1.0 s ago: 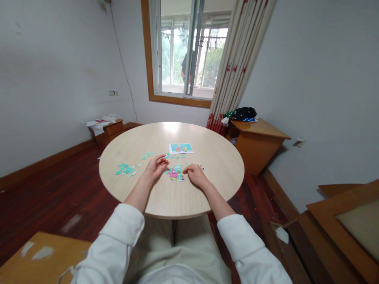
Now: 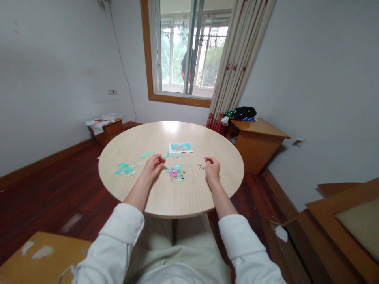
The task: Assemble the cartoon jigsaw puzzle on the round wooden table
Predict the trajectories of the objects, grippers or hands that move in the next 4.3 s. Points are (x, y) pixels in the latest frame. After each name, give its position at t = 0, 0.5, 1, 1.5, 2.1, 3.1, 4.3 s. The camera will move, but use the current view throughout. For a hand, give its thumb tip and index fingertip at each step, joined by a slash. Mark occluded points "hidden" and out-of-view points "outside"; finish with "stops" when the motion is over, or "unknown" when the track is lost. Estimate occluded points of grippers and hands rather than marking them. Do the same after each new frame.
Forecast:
right hand: (208, 162)/(204, 160) (205, 163)/(200, 161) (194, 168)/(189, 165) stops

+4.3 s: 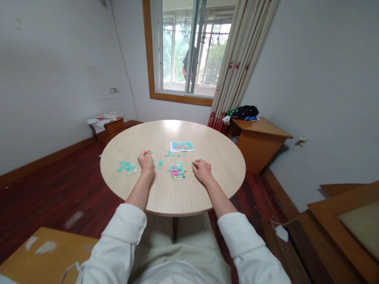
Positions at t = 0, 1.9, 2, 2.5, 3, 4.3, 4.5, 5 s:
left hand: (150, 151)/(150, 155) (151, 152)/(152, 156) (151, 152)/(152, 156) (152, 152)/(152, 156) (152, 152)/(152, 156) (153, 152)/(154, 155) (154, 152)/(155, 155) (171, 161)/(168, 164)

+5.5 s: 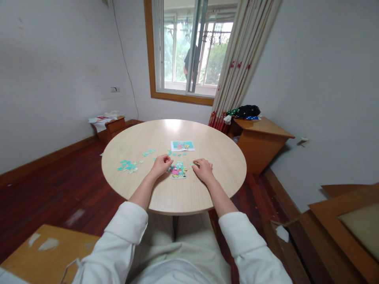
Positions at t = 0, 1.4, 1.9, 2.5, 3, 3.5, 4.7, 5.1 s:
left hand: (172, 161)/(170, 163) (171, 160)/(168, 162) (151, 151)/(152, 153) stops
right hand: (193, 166)/(193, 163) (193, 166)/(192, 165) (194, 166)/(193, 165) (194, 166)/(193, 165) (195, 164)/(194, 163) (219, 157)/(216, 156) stops

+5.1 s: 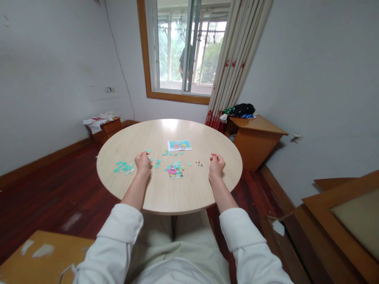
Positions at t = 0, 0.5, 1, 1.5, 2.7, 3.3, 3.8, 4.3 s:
yellow and black patterned jigsaw piece: (198, 163) (198, 163) (198, 162) (197, 161) (183, 167) (185, 164) (190, 162) (190, 162)
right hand: (214, 158)/(211, 155) (201, 161)/(198, 158) (200, 161)/(197, 158) (199, 161)/(197, 159) (187, 168)/(182, 170) (190, 166)/(184, 164) (194, 164)/(188, 162) (194, 164)/(189, 164)

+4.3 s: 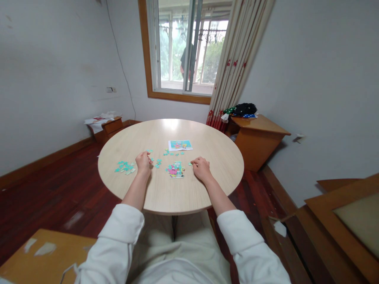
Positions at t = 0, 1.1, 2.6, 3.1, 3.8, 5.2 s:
left hand: (148, 153)/(147, 154) (148, 153)/(147, 154) (166, 163)/(166, 163) stops

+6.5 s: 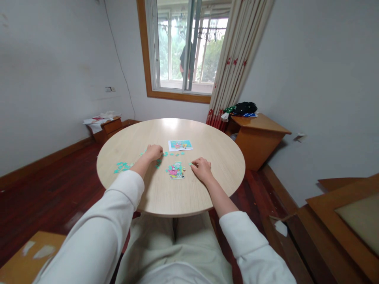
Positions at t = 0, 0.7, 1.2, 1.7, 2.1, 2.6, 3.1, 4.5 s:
turquoise-green jigsaw piece: (165, 154) (165, 154) (165, 154) (165, 153) (164, 153) (163, 152) (165, 150) (148, 150)
left hand: (161, 154)/(162, 154) (159, 157)/(161, 155) (160, 158)/(162, 156) (161, 158)/(164, 156) (163, 156)/(164, 154) (163, 153)/(163, 156) (164, 150)/(163, 152) (144, 149)/(141, 150)
right hand: (192, 165)/(191, 165) (192, 165)/(191, 165) (192, 165)/(191, 165) (192, 165)/(191, 165) (192, 165)/(191, 165) (193, 165)/(192, 165) (197, 160)/(195, 159) (203, 162)/(200, 160)

